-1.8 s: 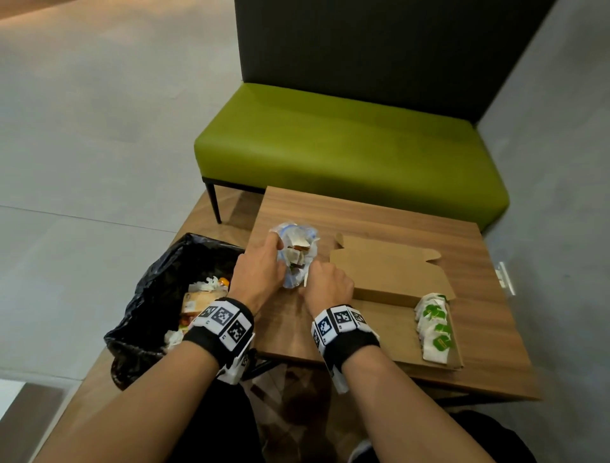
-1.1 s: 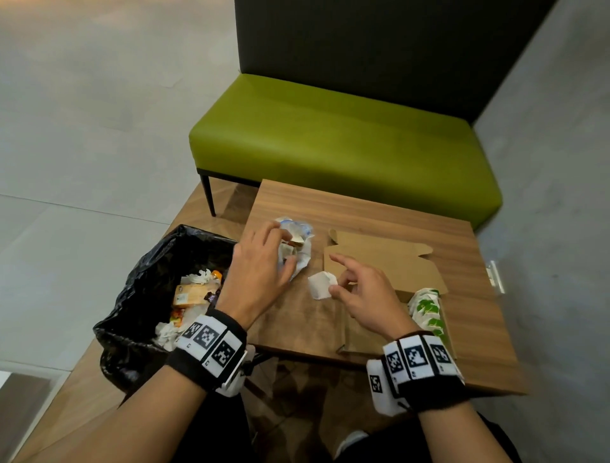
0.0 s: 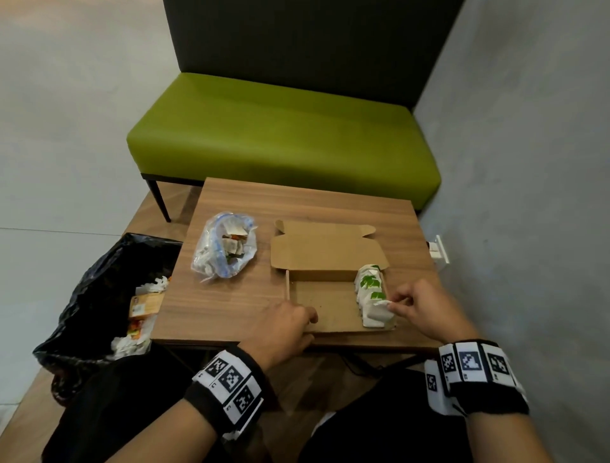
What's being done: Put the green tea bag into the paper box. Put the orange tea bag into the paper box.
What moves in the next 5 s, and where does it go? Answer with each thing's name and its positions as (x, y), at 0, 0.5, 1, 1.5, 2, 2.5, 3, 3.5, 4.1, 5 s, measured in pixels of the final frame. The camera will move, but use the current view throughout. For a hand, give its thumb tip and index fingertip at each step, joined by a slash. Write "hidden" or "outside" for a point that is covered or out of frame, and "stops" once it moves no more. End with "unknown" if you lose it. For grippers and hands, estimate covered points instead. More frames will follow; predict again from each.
clear plastic bag of tea bags: (225, 246) (225, 246) (225, 246) (225, 246) (234, 242) (213, 268) (210, 279) (215, 264) (219, 243) (199, 235)
green tea bag: (379, 310) (371, 318) (367, 321) (370, 318) (374, 316) (374, 316) (374, 316) (374, 316) (374, 316) hidden
orange tea bag: hidden hidden hidden hidden hidden hidden hidden hidden (201, 201) (252, 222)
left hand: (316, 331)/(320, 313) (309, 324)/(313, 320) (311, 323)/(314, 318) (309, 326)/(313, 320) (229, 236)/(217, 222) (203, 260)/(200, 244) (206, 270)/(205, 254) (204, 250)/(205, 233) (221, 237)/(204, 216) (244, 253)/(244, 242)
right hand: (385, 305)/(385, 308) (373, 310)/(370, 305) (358, 330)/(350, 318) (364, 344)/(351, 310) (293, 284)/(288, 272) (230, 264)/(234, 246) (224, 263)/(229, 262) (240, 248)/(241, 247) (274, 224)/(268, 225) (296, 235)/(294, 238)

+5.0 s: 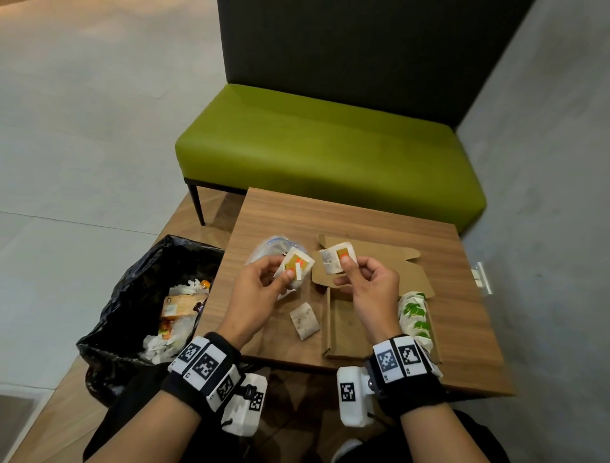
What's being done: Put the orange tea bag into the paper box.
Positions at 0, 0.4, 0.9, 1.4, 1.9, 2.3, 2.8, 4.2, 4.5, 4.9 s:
orange tea bag: (338, 257) (356, 279) (339, 304) (337, 291) (347, 294) (347, 294) (347, 294) hidden hidden hidden
orange tea bag: (295, 265) (299, 272) (289, 271) (297, 282) (310, 284) (323, 287) (345, 289) (347, 290) stops
orange tea bag: (304, 321) (304, 321) (304, 321) (304, 321) (304, 321) (310, 322) (316, 323) (312, 306) (313, 309) (317, 292)
left hand: (291, 271)/(292, 260) (292, 277)/(296, 276) (284, 274)/(287, 275) (292, 287)/(294, 286) (306, 288)/(308, 287) (321, 303)/(324, 285) (313, 312)/(311, 298) (316, 309)/(315, 291) (318, 308)/(317, 305) (316, 285)/(324, 281)
right hand: (345, 257)/(343, 260) (361, 271)/(361, 271) (342, 297)/(342, 296) (343, 284)/(343, 280) (343, 267)/(342, 268) (332, 276)/(328, 274) (352, 278)/(349, 281) (351, 278)/(349, 275) (354, 278)/(356, 274) (338, 311)/(329, 288)

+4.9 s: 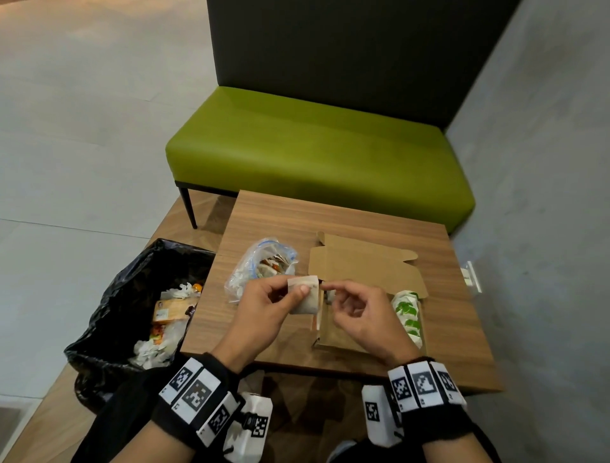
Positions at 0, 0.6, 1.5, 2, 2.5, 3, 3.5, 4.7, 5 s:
orange tea bag: (303, 294) (306, 312) (330, 359) (340, 360) (343, 384) (341, 378) (334, 371) (342, 305) (339, 298)
left hand: (305, 287)/(313, 282) (307, 295)/(319, 294) (331, 343)/(336, 345) (337, 339)/(344, 341) (345, 368)/(349, 361) (343, 361)/(349, 360) (325, 343)/(342, 353) (323, 328)/(311, 313) (322, 330)/(318, 325)
right hand: (328, 312)/(319, 289) (294, 332)/(296, 292) (312, 391)/(311, 379) (335, 404)/(339, 397) (353, 362)/(356, 351) (350, 342)/(351, 337) (337, 368)/(329, 346) (343, 303)/(344, 303) (342, 297)/(342, 297)

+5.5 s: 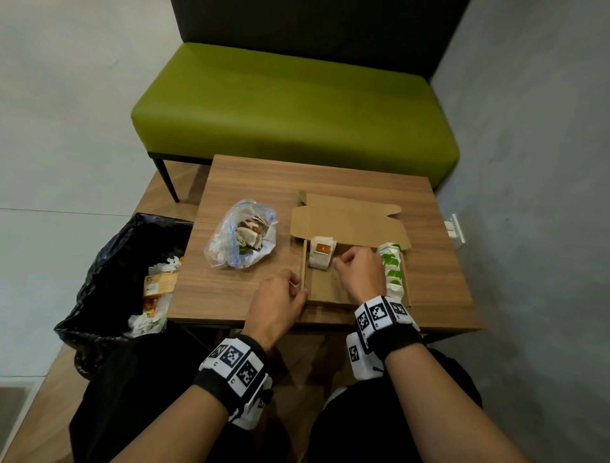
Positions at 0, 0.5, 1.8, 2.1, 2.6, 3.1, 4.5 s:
clear plastic bag of tea bags: (243, 235) (243, 235) (241, 247) (242, 249) (247, 246) (247, 237) (243, 221)
left hand: (306, 285)/(303, 277) (307, 286)/(302, 278) (218, 251)/(232, 225) (230, 250)/(232, 219) (243, 255)/(240, 221) (250, 262)/(235, 212) (272, 250)/(270, 245)
right hand: (336, 257)/(340, 261) (326, 270)/(330, 268) (253, 236)/(250, 222) (243, 243)/(242, 224) (251, 239)/(254, 242) (248, 237)/(251, 235) (286, 258)/(284, 248)

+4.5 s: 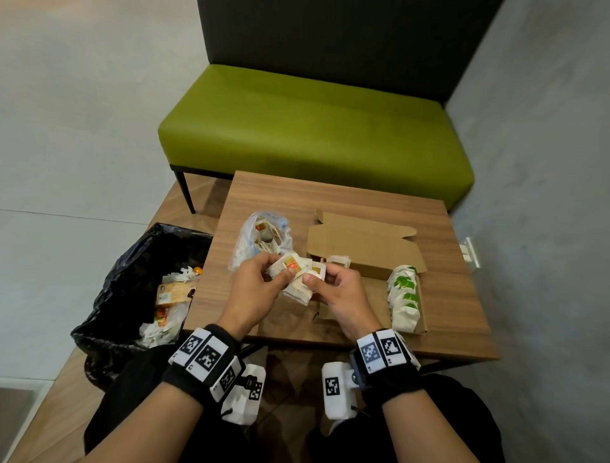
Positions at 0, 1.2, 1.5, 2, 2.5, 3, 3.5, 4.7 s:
orange tea bag: (314, 271) (305, 271) (311, 272) (320, 270) (328, 266) (338, 278) (333, 281) hidden
orange tea bag: hidden hidden hidden hidden (301, 272) (299, 266) (306, 272) (333, 271)
orange tea bag: hidden hidden hidden hidden (294, 298) (294, 293) (299, 299) (325, 311)
orange tea bag: (287, 266) (276, 274) (273, 274) (285, 283) (282, 285) (281, 280) (287, 286) (316, 292)
left hand: (291, 268)/(289, 263) (277, 275)/(278, 272) (276, 272)/(280, 269) (287, 284)/(291, 281) (287, 286)/(290, 286) (285, 280)/(288, 280) (292, 284)/(293, 284) (321, 294)/(325, 291)
right hand: (305, 276)/(303, 267) (299, 271)/(295, 264) (307, 270)/(303, 268) (314, 271)/(317, 268) (330, 267)/(327, 266) (341, 278)/(340, 267) (334, 271)/(332, 269) (333, 275)/(334, 271)

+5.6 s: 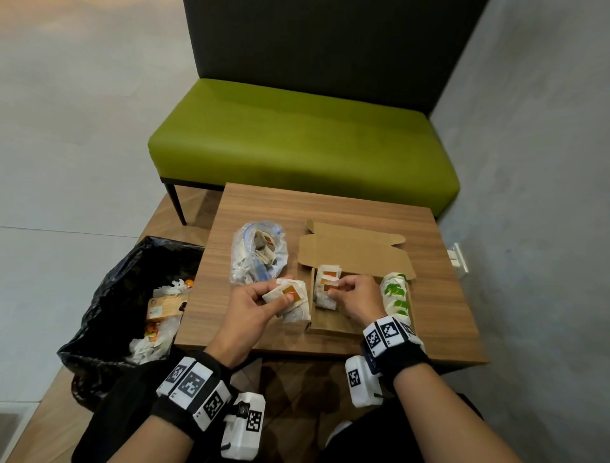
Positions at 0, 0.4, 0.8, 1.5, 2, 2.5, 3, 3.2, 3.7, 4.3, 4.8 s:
orange tea bag: (298, 310) (299, 310) (315, 307) (327, 289) (336, 281) (326, 301) (325, 300) stops
orange tea bag: (287, 294) (289, 293) (301, 292) (308, 290) (308, 295) (306, 307) (309, 313) (310, 315) (310, 308) (323, 292) (325, 312)
left hand: (288, 297)/(293, 291) (291, 296)/(295, 291) (303, 292)/(306, 287) (314, 290)/(317, 287) (311, 295)/(314, 288) (310, 307)/(312, 307) (316, 314)/(319, 310) (317, 316)/(321, 310) (316, 307)/(319, 303) (317, 288)/(322, 285) (313, 310)/(308, 306)
right hand: (325, 291)/(329, 291) (329, 285)/(334, 289) (337, 275)/(339, 278) (330, 293)/(330, 290) (341, 285)/(341, 285) (326, 301)/(330, 304) (331, 311)/(343, 306) (324, 315)/(338, 315) (326, 305)/(336, 307) (327, 288)/(327, 289) (330, 310)/(331, 308)

